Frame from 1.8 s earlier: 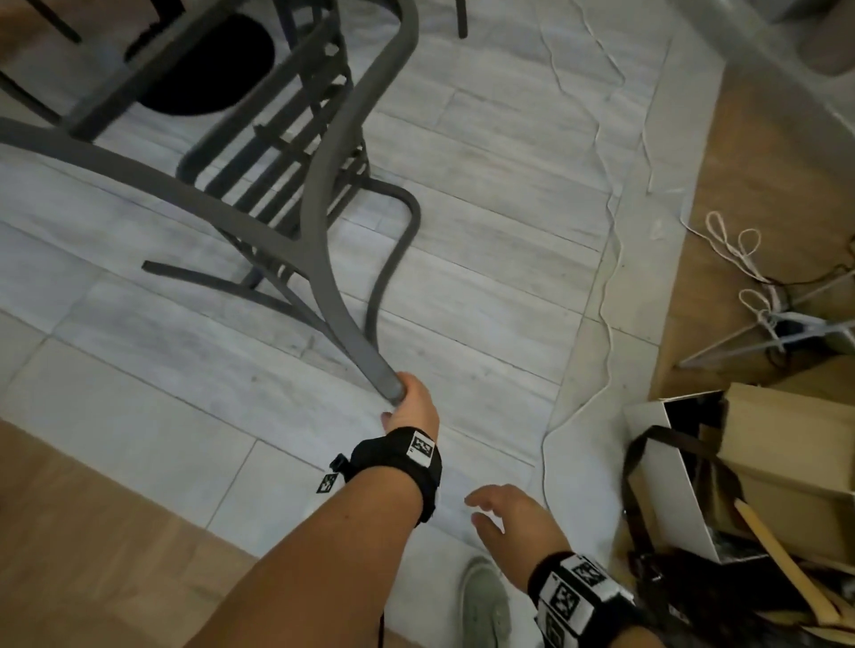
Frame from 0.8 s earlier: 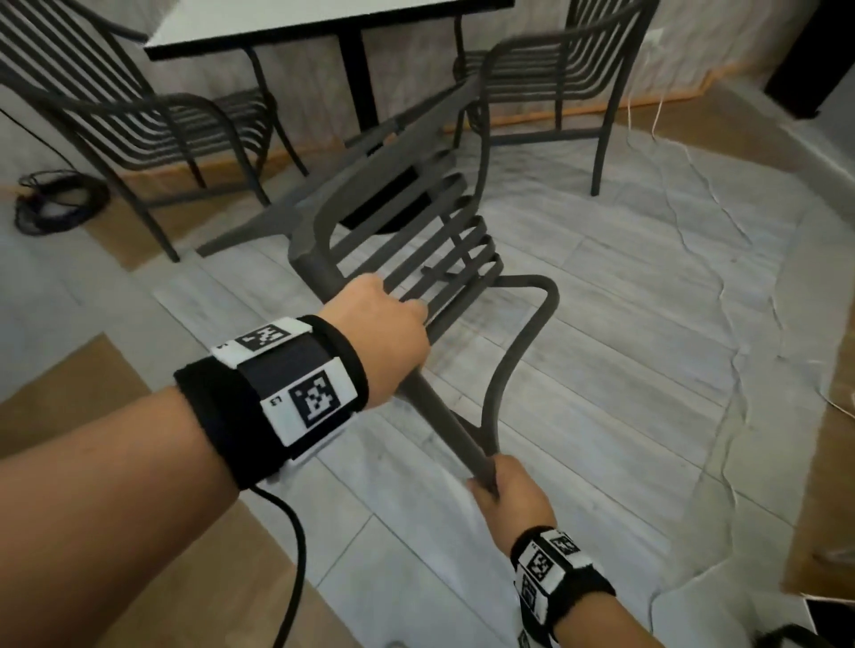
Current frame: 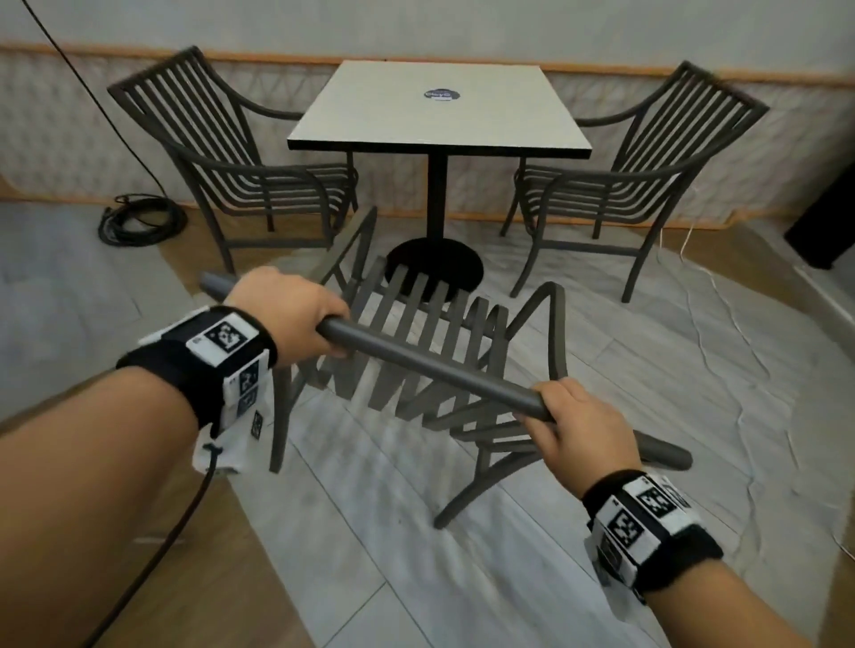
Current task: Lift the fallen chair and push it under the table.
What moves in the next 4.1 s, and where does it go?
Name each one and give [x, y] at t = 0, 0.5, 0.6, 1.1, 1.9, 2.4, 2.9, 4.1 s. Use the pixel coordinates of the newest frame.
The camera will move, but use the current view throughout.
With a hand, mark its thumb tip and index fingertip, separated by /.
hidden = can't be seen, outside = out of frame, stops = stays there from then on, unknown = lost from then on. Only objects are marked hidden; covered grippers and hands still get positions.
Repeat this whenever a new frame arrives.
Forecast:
dark grey slatted armchair: [421, 374] [394, 382] [391, 382] [399, 356] [425, 266] [425, 235] [421, 230] [426, 236]
left hand: [352, 343]/[340, 337] [282, 396]/[274, 390] [277, 396]/[280, 371] [254, 346]/[256, 350] [345, 223]/[356, 229] [357, 190]/[362, 194] [355, 181]/[363, 185] [374, 178]/[372, 179]
right hand: [521, 415]/[525, 403] [450, 404]/[456, 389] [455, 408]/[462, 387] [530, 369]/[542, 363] [535, 236]/[529, 234] [517, 199]/[510, 198] [497, 186]/[497, 179] [484, 188]/[483, 176]

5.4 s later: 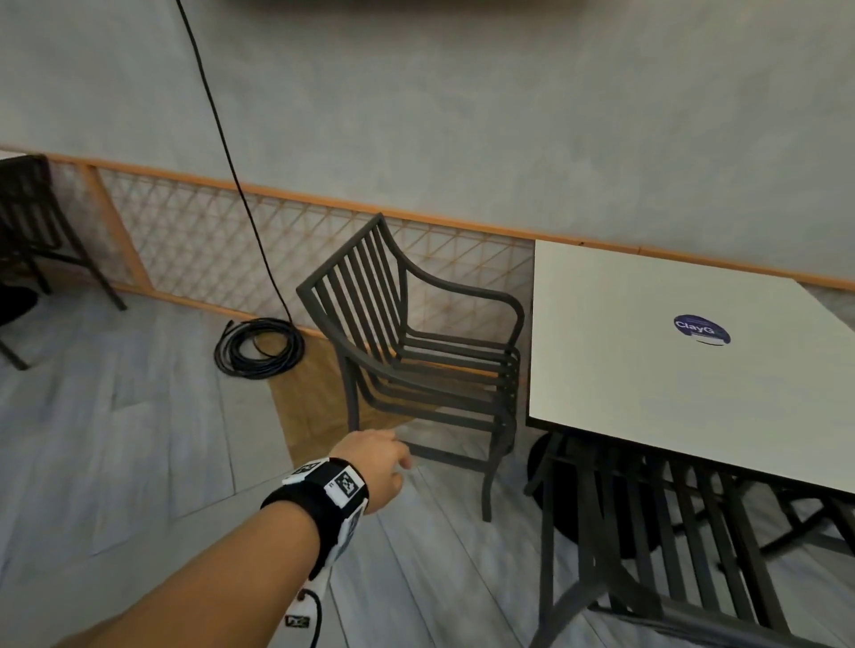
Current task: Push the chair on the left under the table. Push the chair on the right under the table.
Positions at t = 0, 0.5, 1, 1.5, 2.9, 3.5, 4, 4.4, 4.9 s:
dark grey slatted armchair: [407, 367] [407, 367] [407, 367] [398, 353] [414, 355] [416, 355] [428, 342] [428, 342] hidden

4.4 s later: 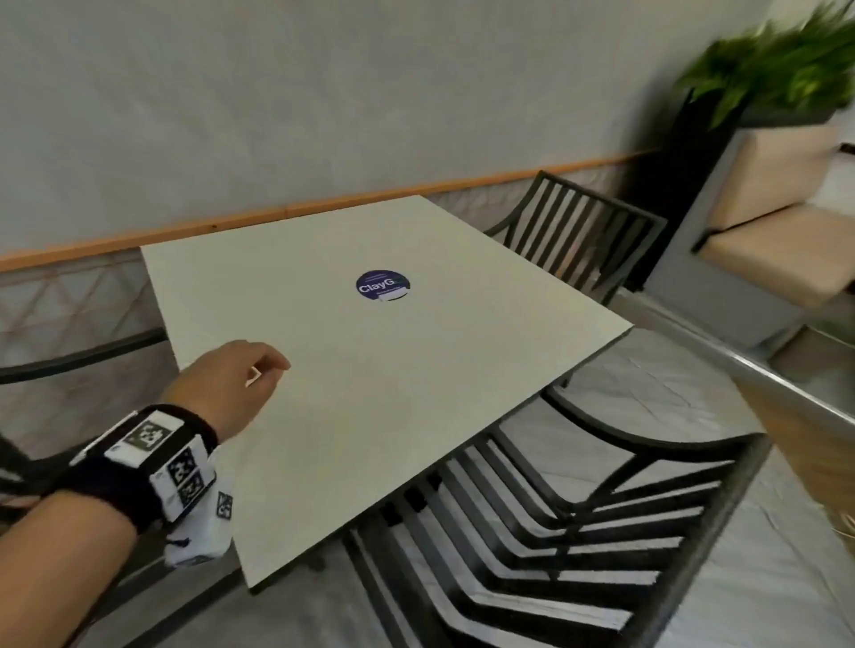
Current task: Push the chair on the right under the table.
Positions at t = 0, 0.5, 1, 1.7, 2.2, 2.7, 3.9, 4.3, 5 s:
dark grey slatted armchair: [568, 261] [568, 261] [568, 261] [568, 261] [568, 261] [568, 261] [567, 281] [557, 290] [557, 291]

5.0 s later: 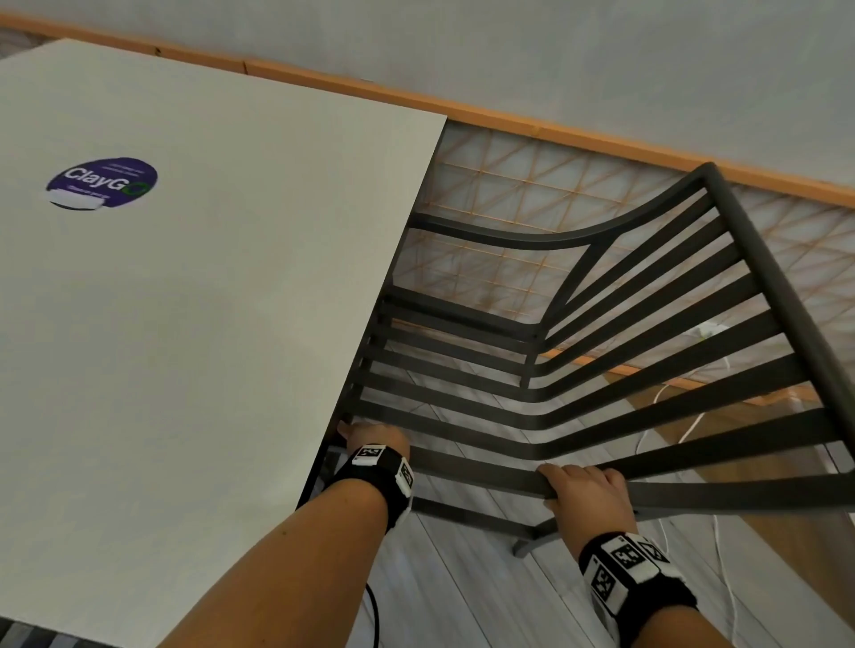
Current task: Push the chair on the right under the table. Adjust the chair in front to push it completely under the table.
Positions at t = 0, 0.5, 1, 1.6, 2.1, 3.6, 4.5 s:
dark grey slatted armchair: [40, 637] [40, 637] [40, 637] [40, 637] [40, 637] outside outside
left hand: [384, 443]/[377, 438] [393, 448]/[383, 440] [399, 455]/[390, 442] [424, 464]/[441, 441] unknown
right hand: [544, 490]/[533, 462] [545, 517]/[539, 455] [551, 507]/[541, 451] outside/[453, 634] outside unknown

